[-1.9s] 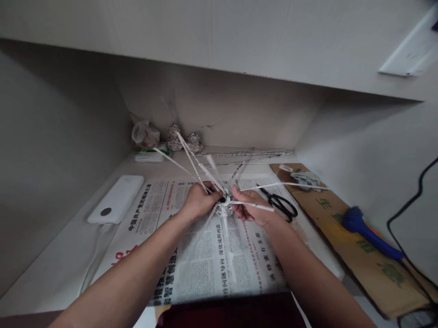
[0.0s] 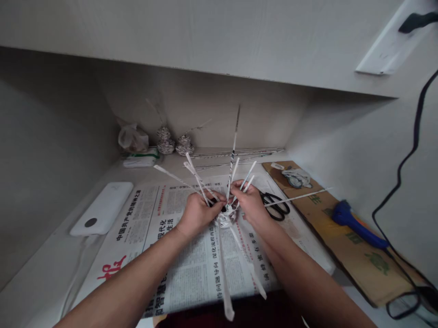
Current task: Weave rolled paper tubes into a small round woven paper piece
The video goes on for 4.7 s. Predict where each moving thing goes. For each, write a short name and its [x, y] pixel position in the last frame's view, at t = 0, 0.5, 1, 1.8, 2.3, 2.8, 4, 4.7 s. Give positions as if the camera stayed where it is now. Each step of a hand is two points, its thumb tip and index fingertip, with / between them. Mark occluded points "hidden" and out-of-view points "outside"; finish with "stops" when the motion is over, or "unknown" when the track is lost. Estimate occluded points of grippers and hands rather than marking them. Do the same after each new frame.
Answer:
left hand: [225, 201]/[226, 200] [221, 201]/[226, 202] [220, 201]/[220, 201] [219, 200]/[221, 200] [217, 200]/[220, 198] [218, 202]/[221, 200] [223, 205]/[222, 199] [215, 215]/[223, 190]
right hand: [228, 185]/[232, 187] [225, 191]/[226, 189] [226, 189]/[226, 184] [232, 196]/[227, 192] [227, 198]/[224, 191] [227, 200]/[227, 200] [226, 206]/[228, 203] [226, 202]/[228, 203]

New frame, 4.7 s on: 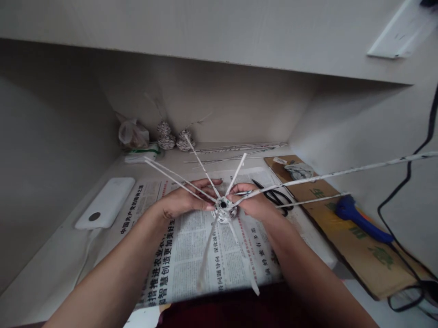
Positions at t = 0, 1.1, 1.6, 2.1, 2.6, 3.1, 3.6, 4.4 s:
left hand: [216, 210]/[224, 185] [227, 194]/[220, 194] [227, 199]/[222, 197] [221, 198]/[218, 196] [223, 201]/[222, 198] [221, 194]/[219, 194] unknown
right hand: [227, 197]/[230, 198] [225, 197]/[226, 197] [226, 198]/[227, 199] [232, 198]/[229, 198] [227, 194]/[227, 196] [231, 192]/[226, 188] [226, 190]/[227, 198] [229, 191]/[224, 195]

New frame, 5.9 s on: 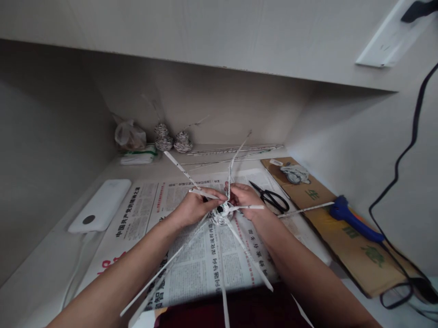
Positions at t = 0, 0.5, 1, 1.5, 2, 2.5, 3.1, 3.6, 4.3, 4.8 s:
small round woven newspaper piece with protruding tubes: [221, 213] [222, 212] [224, 215] [218, 212] [210, 201] [211, 202] [209, 200] [213, 208] [213, 209] [213, 212]
left hand: [225, 202]/[228, 201] [224, 201]/[227, 199] [228, 203]/[227, 201] [220, 197]/[223, 198] [212, 186]/[211, 186] [214, 189]/[210, 184] [211, 189]/[205, 181] [216, 197]/[209, 184] [216, 192]/[212, 182] [218, 195]/[214, 196]
right hand: [224, 184]/[229, 193] [223, 187]/[227, 192] [220, 184]/[224, 189] [227, 187]/[225, 187] [222, 192]/[221, 192] [222, 188]/[224, 189] [224, 189]/[222, 193] [217, 197]/[218, 197] stops

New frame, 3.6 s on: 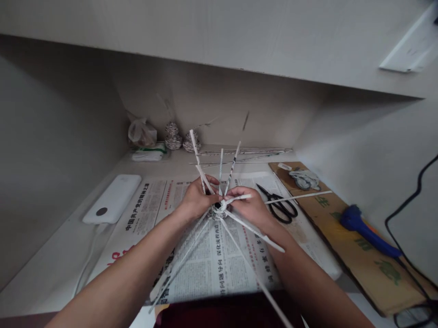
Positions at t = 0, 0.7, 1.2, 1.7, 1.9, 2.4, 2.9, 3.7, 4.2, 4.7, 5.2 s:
left hand: [224, 198]/[217, 185] [223, 192]/[220, 183] [226, 196]/[222, 196] [225, 192]/[220, 195] [224, 191]/[221, 194] [222, 193]/[221, 194] [225, 190]/[221, 193] [226, 198]/[221, 196] [231, 203]/[224, 195] [227, 197]/[222, 194] [224, 192]/[218, 189]
right hand: [224, 198]/[225, 198] [227, 198]/[227, 197] [226, 199]/[227, 197] [227, 199]/[227, 197] [226, 198]/[226, 198] [229, 201]/[225, 202] [227, 198]/[228, 200] [228, 200]/[227, 201] [226, 200]/[226, 202] [229, 192]/[228, 194] [224, 185]/[225, 187]

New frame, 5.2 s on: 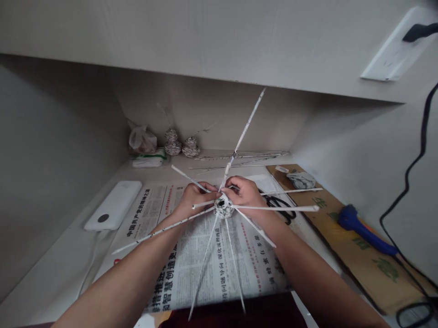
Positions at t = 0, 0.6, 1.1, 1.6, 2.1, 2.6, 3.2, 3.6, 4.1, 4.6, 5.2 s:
small round woven newspaper piece with protruding tubes: [224, 207] [224, 212] [224, 213] [227, 216] [224, 215] [223, 215] [223, 214] [222, 217] [223, 216] [222, 217] [221, 221]
left hand: [223, 195]/[217, 193] [226, 196]/[223, 198] [227, 199]/[224, 201] [228, 202]/[228, 204] [226, 200]/[225, 202] [227, 202]/[224, 195] [224, 204]/[224, 195] [228, 201]/[224, 199] [227, 199]/[219, 201] [228, 208]/[223, 203] [226, 210]/[223, 206]
right hand: [223, 188]/[224, 191] [224, 191]/[227, 193] [227, 190]/[224, 192] [222, 190]/[230, 195] [230, 196]/[233, 202] unknown

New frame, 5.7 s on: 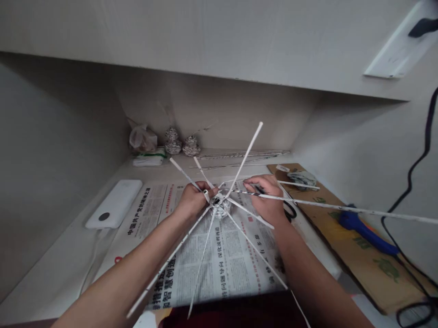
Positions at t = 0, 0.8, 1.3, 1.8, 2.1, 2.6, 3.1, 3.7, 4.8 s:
small round woven newspaper piece with protruding tubes: [220, 206] [223, 207] [223, 208] [222, 209] [223, 210] stops
left hand: [220, 190]/[216, 193] [224, 193]/[218, 196] [225, 196]/[220, 196] stops
right hand: [245, 187]/[244, 184] [227, 196]/[227, 199] [227, 193]/[227, 197] [226, 198]/[226, 194] [227, 195]/[227, 192] [239, 181]/[233, 180] [240, 161]/[244, 149] [228, 191]/[223, 190] [226, 197]/[227, 192]

